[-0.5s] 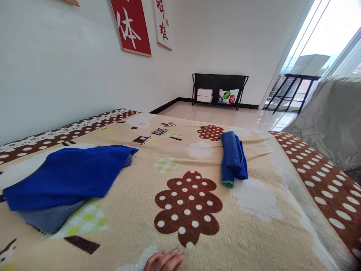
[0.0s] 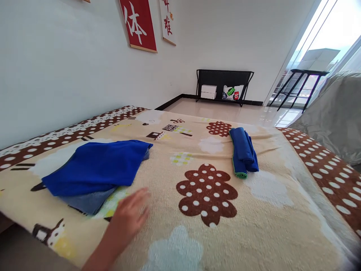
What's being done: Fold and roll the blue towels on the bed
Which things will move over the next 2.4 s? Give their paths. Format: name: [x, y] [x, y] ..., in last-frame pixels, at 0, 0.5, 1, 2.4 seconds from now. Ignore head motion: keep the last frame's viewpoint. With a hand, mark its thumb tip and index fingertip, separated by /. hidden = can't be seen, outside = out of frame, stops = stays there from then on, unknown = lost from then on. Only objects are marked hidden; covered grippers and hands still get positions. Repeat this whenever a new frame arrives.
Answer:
blue towel: [104, 165] [99, 164] [161, 232] outside
left hand: [147, 210]/[153, 196] [118, 170]/[116, 173] [213, 233]/[206, 231] outside

